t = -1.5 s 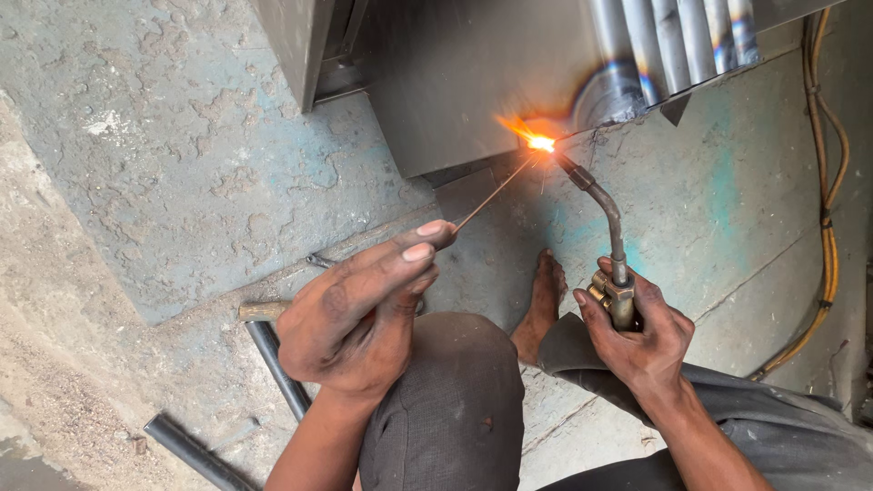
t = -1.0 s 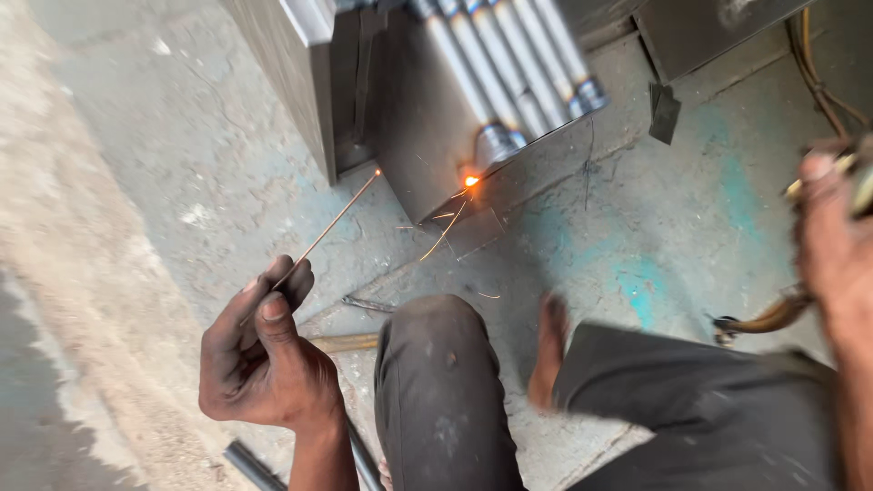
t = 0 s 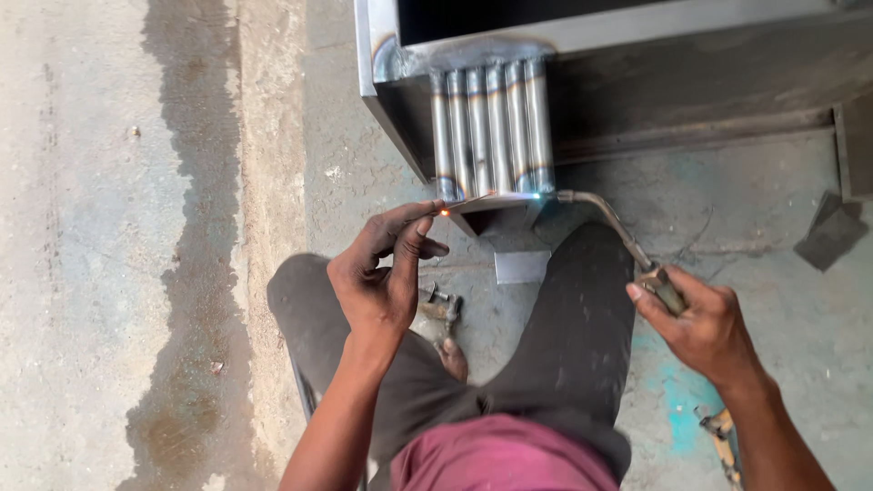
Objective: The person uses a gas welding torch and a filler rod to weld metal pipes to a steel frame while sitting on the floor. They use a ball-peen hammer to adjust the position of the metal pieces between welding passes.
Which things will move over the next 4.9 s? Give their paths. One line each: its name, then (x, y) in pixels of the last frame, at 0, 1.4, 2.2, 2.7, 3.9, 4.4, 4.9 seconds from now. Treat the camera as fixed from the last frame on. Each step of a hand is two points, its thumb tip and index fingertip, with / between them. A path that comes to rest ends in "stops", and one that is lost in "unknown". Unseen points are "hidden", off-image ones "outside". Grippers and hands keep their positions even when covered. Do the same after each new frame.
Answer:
gas welding torch: (647, 269) (616, 266) (613, 270) (616, 269) (599, 267) (599, 270) (649, 259)
thin filler rod: (434, 215) (450, 231) (450, 235) (451, 232) (441, 231) (410, 229) hidden
orange twin gas hose: (723, 436) (729, 426) (728, 432) (728, 430) (704, 430) (702, 437) (717, 464)
left hand: (424, 220)/(425, 203) (432, 249)/(431, 230) (430, 255)/(429, 238) (417, 255)/(417, 239) (408, 250)/(406, 233) (357, 251)/(358, 236) (187, 320)/(186, 298)
right hand: (635, 294)/(649, 286) (613, 294)/(630, 297) (609, 298)/(629, 296) (613, 296)/(630, 295) (595, 296)/(610, 293) (595, 297)/(610, 294) (637, 281)/(644, 277)

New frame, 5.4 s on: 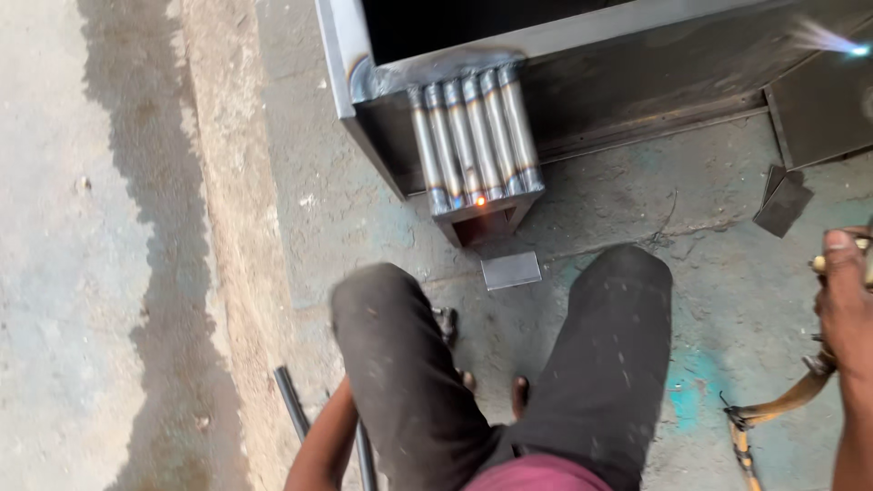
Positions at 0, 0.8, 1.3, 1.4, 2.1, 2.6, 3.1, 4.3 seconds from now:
gas welding torch: (857, 245) outside outside outside outside outside outside outside
ball-peen hammer: (443, 323) (589, 267) (636, 195) (651, 182) (622, 250) (705, 156) (696, 228) (696, 228)
rectangular steel plate: (783, 206) (783, 206) (783, 206) (783, 206) (783, 206) (783, 206) (760, 226) (695, 240)
orange twin gas hose: (743, 450) outside outside outside outside outside hidden outside
left hand: (388, 343)/(382, 330) (504, 287)/(498, 280) (573, 181)/(561, 170) (587, 171)/(574, 160) (615, 253)/(616, 247) (725, 190)/(730, 191) (815, 268)/(809, 269) (702, 248)/(704, 244)
right hand: (826, 247)/(819, 262) outside outside outside outside outside outside outside

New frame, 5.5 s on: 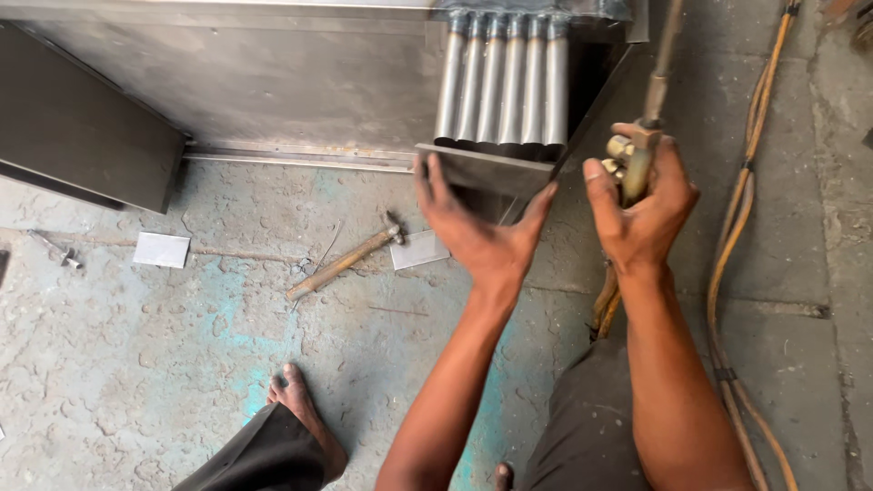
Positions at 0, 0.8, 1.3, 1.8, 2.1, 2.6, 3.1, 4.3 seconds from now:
gas welding torch: (648, 130) (615, 122) (608, 120) (606, 118) (611, 121) (608, 118) (610, 122) (623, 113)
ball-peen hammer: (349, 258) (349, 258) (349, 258) (349, 258) (349, 258) (349, 258) (349, 258) (453, 235)
rectangular steel plate: (486, 170) (500, 154) stops
orange twin gas hose: (723, 259) (760, 262) (745, 259) (755, 259) (773, 260) (745, 256) (730, 250) (769, 256)
left hand: (550, 189)/(426, 160) (568, 166)/(462, 147) (563, 164)/(465, 145) (560, 158)/(469, 145) (566, 157)/(474, 145) (562, 158)/(466, 146) (496, 196)/(418, 171) (456, 248)/(433, 234)
right hand: (594, 165)/(620, 136) (554, 160)/(601, 126) (545, 158)/(593, 126) (546, 158)/(593, 126) (553, 157)/(604, 126) (543, 158)/(593, 125) (536, 159)/(593, 126) (545, 155)/(606, 119)

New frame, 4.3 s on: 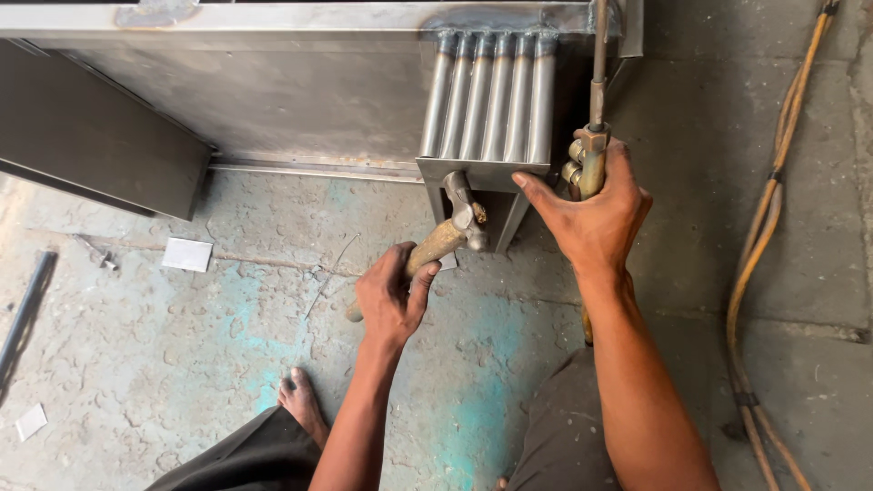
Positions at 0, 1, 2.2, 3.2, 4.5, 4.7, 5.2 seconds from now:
gas welding torch: (596, 131) (638, 231) (586, 167) (588, 178) (599, 175) stops
ball-peen hammer: (430, 251) (403, 264) (410, 246) (381, 200) (388, 202) (385, 196) (456, 259)
rectangular steel plate: (483, 175) (488, 178) (486, 189) (496, 192) (497, 191) (493, 190) (490, 187)
orange twin gas hose: (743, 280) (714, 206) (640, 236) (700, 246) (685, 237) (694, 237) (700, 237)
left hand: (436, 264)/(414, 249) (436, 267)/(414, 262) (426, 273)/(409, 257) (439, 194)/(425, 195) (441, 197)/(429, 187) (440, 202)/(423, 192) (468, 283)/(449, 263)
right hand: (520, 172)/(579, 137) (623, 254)/(635, 232) (517, 204)/(577, 165) (524, 200)/(582, 176) (530, 195)/(590, 172) (529, 197)/(593, 168) (530, 194)/(596, 165)

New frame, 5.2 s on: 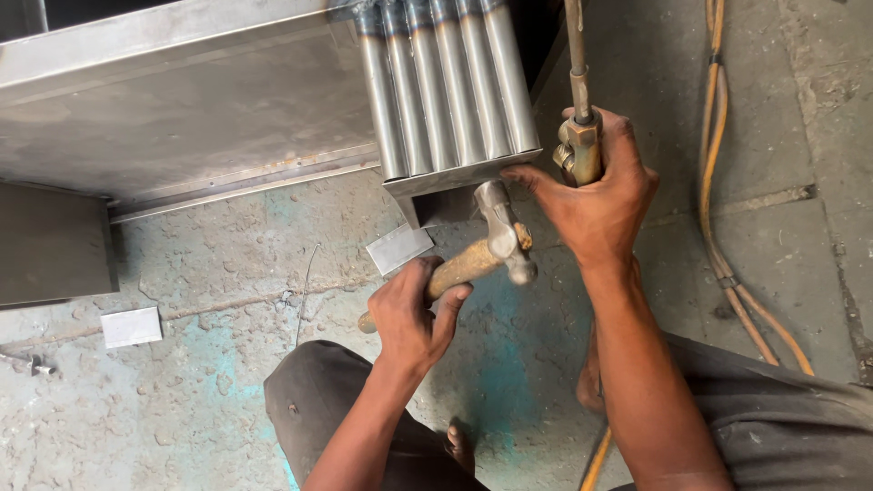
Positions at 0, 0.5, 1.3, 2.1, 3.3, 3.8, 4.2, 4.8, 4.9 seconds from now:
gas welding torch: (582, 124) (579, 130) (742, 233) (660, 241) (656, 241) (654, 239) (652, 242) (697, 217) (747, 205)
ball-peen hammer: (457, 271) (460, 262) (470, 261) (478, 266) stops
rectangular steel plate: (462, 173) (458, 178) (464, 156) stops
orange twin gas hose: (708, 170) (697, 172) (705, 145) (713, 143) (706, 142) (706, 139) (707, 141) stops
left hand: (472, 284)/(440, 264) (477, 275)/(443, 260) (484, 272)/(459, 264) (496, 275)/(469, 269) stops
right hand: (506, 167)/(573, 117) (509, 164)/(570, 120) (704, 248)/(699, 229) (641, 266)/(648, 241) (632, 271)/(644, 237) (632, 271)/(643, 235) (631, 273)/(640, 237) (660, 251)/(675, 228) (690, 236)/(720, 205)

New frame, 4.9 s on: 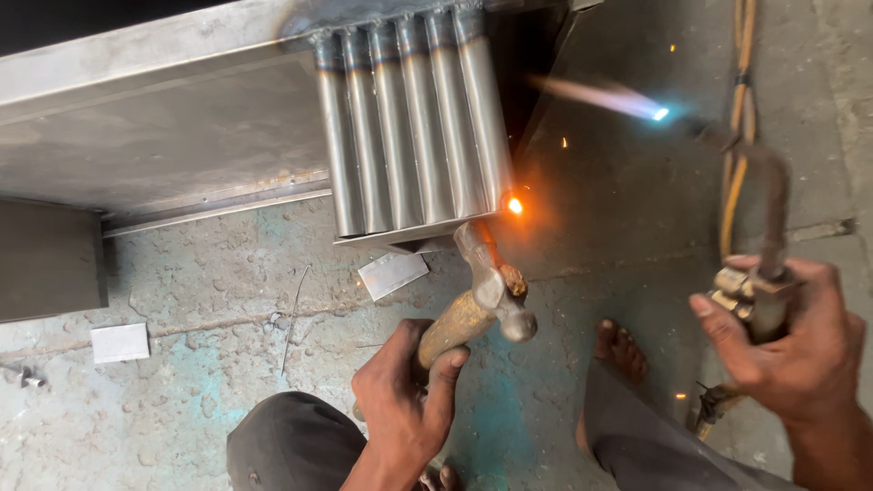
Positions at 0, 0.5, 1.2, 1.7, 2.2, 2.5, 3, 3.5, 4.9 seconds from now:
gas welding torch: (771, 273) (701, 298) (644, 280) (643, 279) (684, 285) (641, 287) (630, 287) (689, 279) (669, 280)
orange twin gas hose: (733, 191) (729, 205) (731, 199) (726, 192) (733, 186) (764, 186) (760, 193) (756, 189) (733, 184)
right hand: (700, 302)/(737, 270) (673, 311)/(683, 288) (626, 303)/(637, 278) (625, 302)/(637, 275) (647, 304)/(662, 282) (624, 316)/(641, 289) (616, 325)/(631, 284) (643, 309)/(664, 277) (640, 302)/(645, 283)

